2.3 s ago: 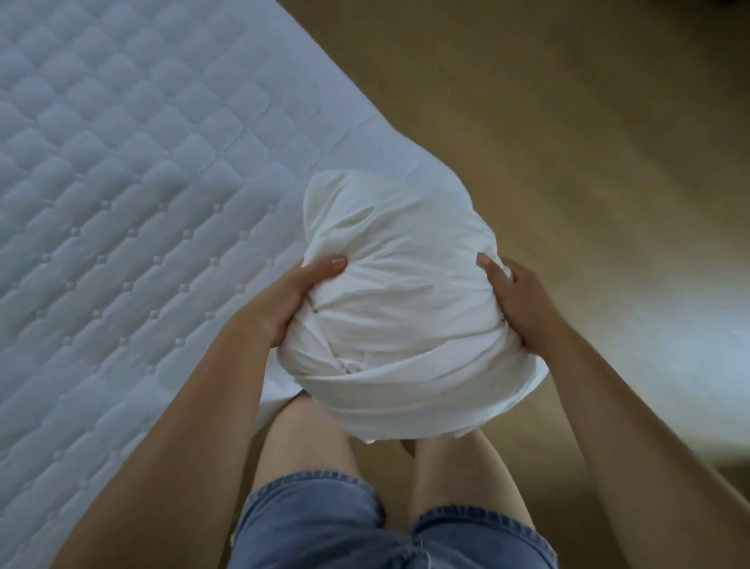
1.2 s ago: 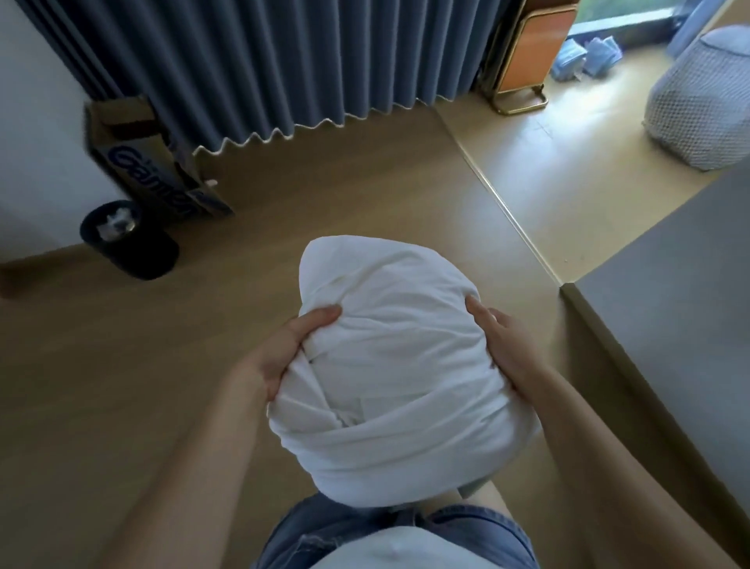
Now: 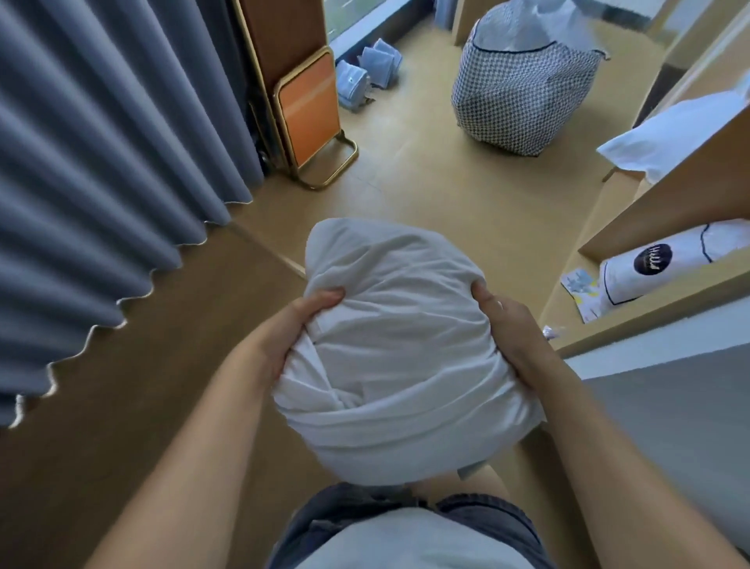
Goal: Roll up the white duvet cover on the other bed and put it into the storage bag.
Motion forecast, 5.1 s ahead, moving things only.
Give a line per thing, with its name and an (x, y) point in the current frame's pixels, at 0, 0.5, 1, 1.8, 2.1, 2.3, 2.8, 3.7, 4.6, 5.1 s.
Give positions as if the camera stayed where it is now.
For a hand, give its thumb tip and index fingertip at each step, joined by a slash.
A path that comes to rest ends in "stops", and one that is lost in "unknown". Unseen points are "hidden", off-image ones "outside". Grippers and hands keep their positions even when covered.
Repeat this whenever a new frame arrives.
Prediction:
rolled white linen bundle: (404, 352) (461, 111) outside outside outside outside (514, 36) (507, 15) stops
houndstooth storage bag: (524, 84) (524, 84) (524, 84) (524, 84) (524, 84) (524, 84) (518, 96) (518, 57) outside outside
left hand: (348, 290)/(357, 308) (427, 66)/(428, 90) outside outside outside (532, 7)/(522, 18) (507, 77)/(514, 72) (465, 63)/(455, 67) outside outside
right hand: (476, 277)/(478, 321) (505, 83)/(507, 117) outside/(522, 6) outside (560, 0)/(553, 18) (552, 31)/(544, 48) (527, 81)/(531, 87) (491, 35)/(494, 38) outside outside

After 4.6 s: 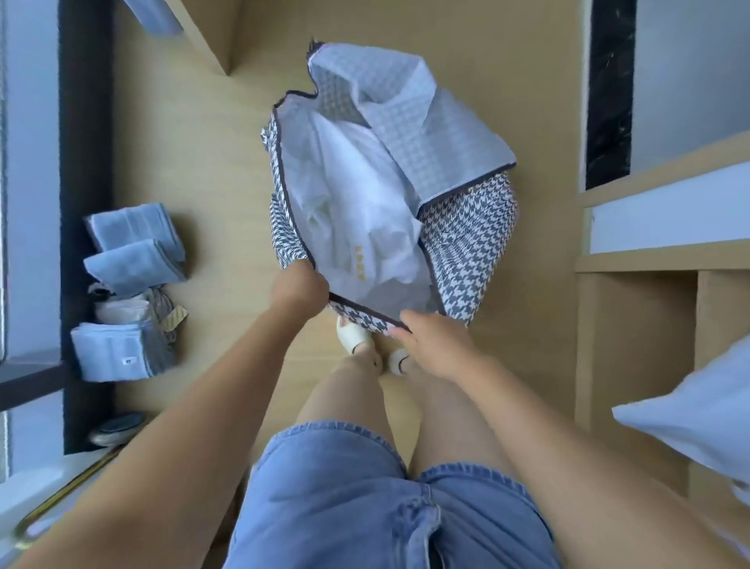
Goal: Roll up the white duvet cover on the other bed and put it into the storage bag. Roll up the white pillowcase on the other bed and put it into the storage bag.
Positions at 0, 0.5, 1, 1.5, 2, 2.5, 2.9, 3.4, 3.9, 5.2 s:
houndstooth storage bag: (387, 194) (407, 248) outside hidden hidden hidden hidden hidden hidden hidden
left hand: (309, 283)/(315, 287) (397, 330)/(396, 316) outside outside outside outside outside outside outside outside
right hand: (388, 323)/(411, 331) (458, 371)/(457, 374) outside outside outside outside outside outside outside outside

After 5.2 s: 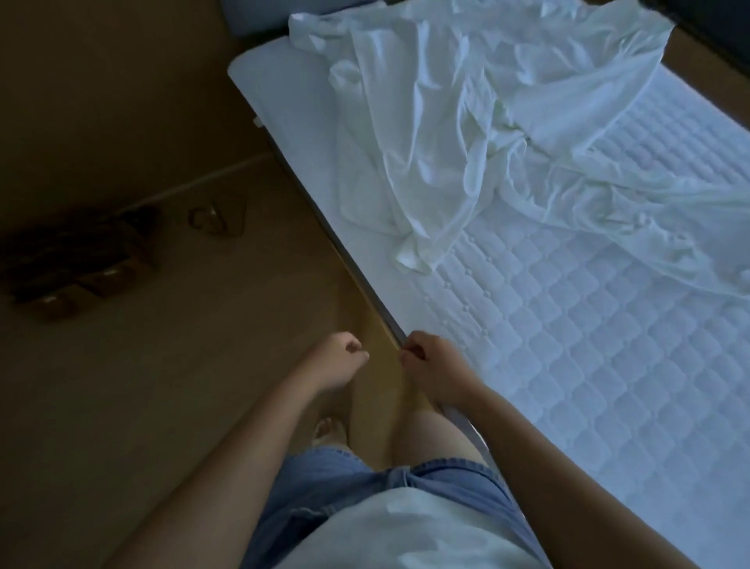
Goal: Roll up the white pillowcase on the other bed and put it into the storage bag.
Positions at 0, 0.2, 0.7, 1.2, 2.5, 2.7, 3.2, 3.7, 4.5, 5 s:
white duvet cover with red lettering: (492, 158) (492, 158) (448, 125) (461, 97) (528, 89) (532, 114) (554, 114) (545, 134) outside (624, 301)
left hand: (366, 351)/(363, 351) (388, 254)/(386, 260) (393, 154)/(391, 160) (430, 89)/(426, 93) (494, 119)/(523, 25) (527, 64)/(536, 71) (575, 53)/(592, 64) (526, 161)/(532, 126) outside (650, 305)/(615, 278)
right hand: (402, 354)/(405, 365) (413, 260)/(412, 269) (423, 154)/(421, 162) (420, 113)/(442, 108) (553, 42)/(553, 39) (574, 51)/(562, 59) (534, 73)/(569, 65) (565, 93)/(565, 99) outside (652, 311)/(700, 325)

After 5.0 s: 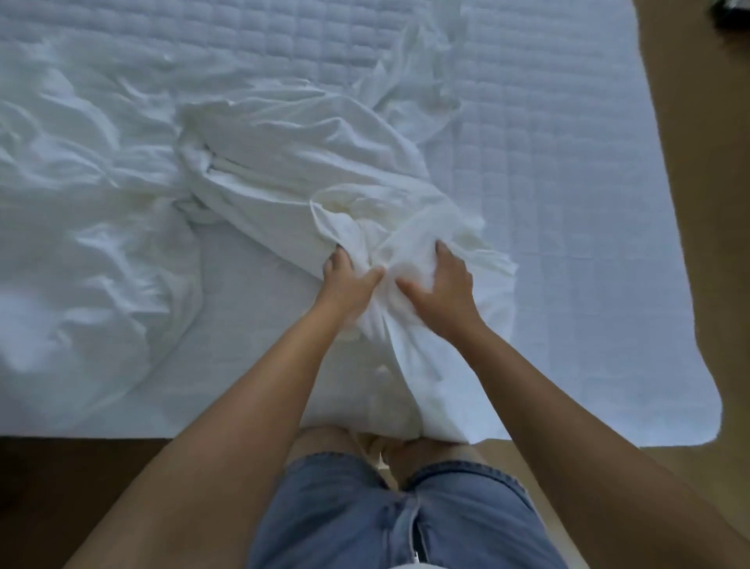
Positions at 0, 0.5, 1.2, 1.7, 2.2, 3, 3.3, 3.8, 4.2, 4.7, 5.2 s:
white duvet cover with red lettering: (381, 241) (404, 274) (436, 293) (425, 318) (425, 266) (330, 161) (329, 162) (310, 166) (344, 130) (379, 149) (370, 144)
left hand: (390, 263)/(349, 245) (413, 305)/(399, 270) (488, 410)/(463, 341) (438, 382)/(433, 365) (420, 321)/(424, 276) (320, 178)/(312, 152) (322, 175)/(313, 149) (226, 135)/(170, 135) (335, 122)/(342, 95) (400, 157)/(389, 156) (401, 159)/(389, 161)
right hand: (394, 274)/(438, 236) (418, 304)/(426, 271) (460, 369)/(453, 336) (469, 385)/(448, 347) (460, 293)/(446, 282) (322, 187)/(325, 151) (323, 184)/(326, 151) (319, 179)/(326, 146) (360, 93)/(360, 74) (408, 102)/(434, 88) (372, 91)/(369, 97)

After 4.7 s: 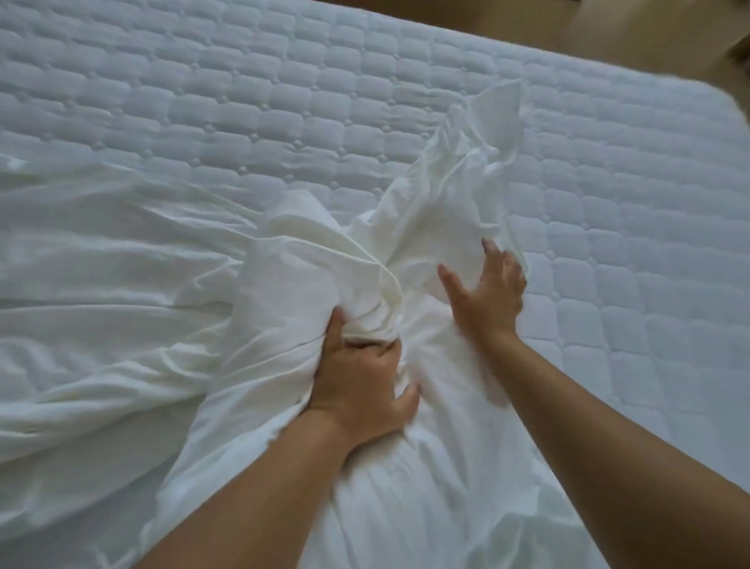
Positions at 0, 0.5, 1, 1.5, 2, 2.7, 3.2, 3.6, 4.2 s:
white duvet cover with red lettering: (375, 346) (357, 339) (359, 397) (355, 419) (330, 438) (375, 493) (338, 518) (354, 566) (326, 559)
left hand: (415, 385)/(395, 359) (418, 380)/(394, 360) (339, 453)/(381, 385) (326, 401)/(343, 377) (314, 290)/(228, 224) outside/(412, 502) (330, 493)/(291, 378) outside (100, 432)/(110, 419)
right hand: (436, 265)/(482, 238) (370, 242)/(363, 254) (344, 459)/(348, 466) (373, 391)/(418, 337) (286, 436)/(370, 364) (463, 488)/(521, 343) (393, 537)/(414, 473) outside/(338, 442) outside

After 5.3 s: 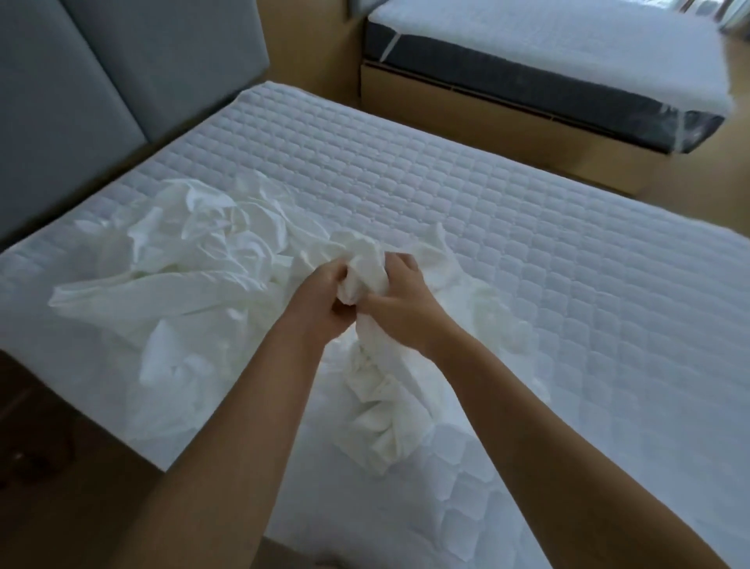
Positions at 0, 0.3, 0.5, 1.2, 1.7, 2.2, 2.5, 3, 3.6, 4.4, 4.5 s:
white duvet cover with red lettering: (410, 328) (399, 329) (384, 315) (400, 308) (406, 307) (453, 344) (461, 355) (459, 363) (459, 364) (462, 372) (472, 375)
crumpled plain white linen: (187, 287) (193, 272) (207, 290) (231, 288) stops
left hand: (358, 260)/(380, 259) (273, 275)/(270, 268) (159, 281)/(157, 262) (367, 278)/(324, 260) (366, 273)/(358, 264) (439, 408)/(455, 402) (464, 355)/(450, 309) (473, 373)/(459, 343) (462, 347)/(432, 312) (443, 370)/(416, 347) (458, 377)/(437, 353)
right hand: (354, 298)/(359, 266) (278, 356)/(301, 307) (279, 345)/(291, 312) (360, 338)/(379, 305) (373, 325)/(384, 304) (458, 342)/(475, 314) (464, 364)/(483, 335) (464, 334)/(480, 316) (469, 343)/(489, 330) (438, 385)/(496, 348) (451, 395)/(504, 353)

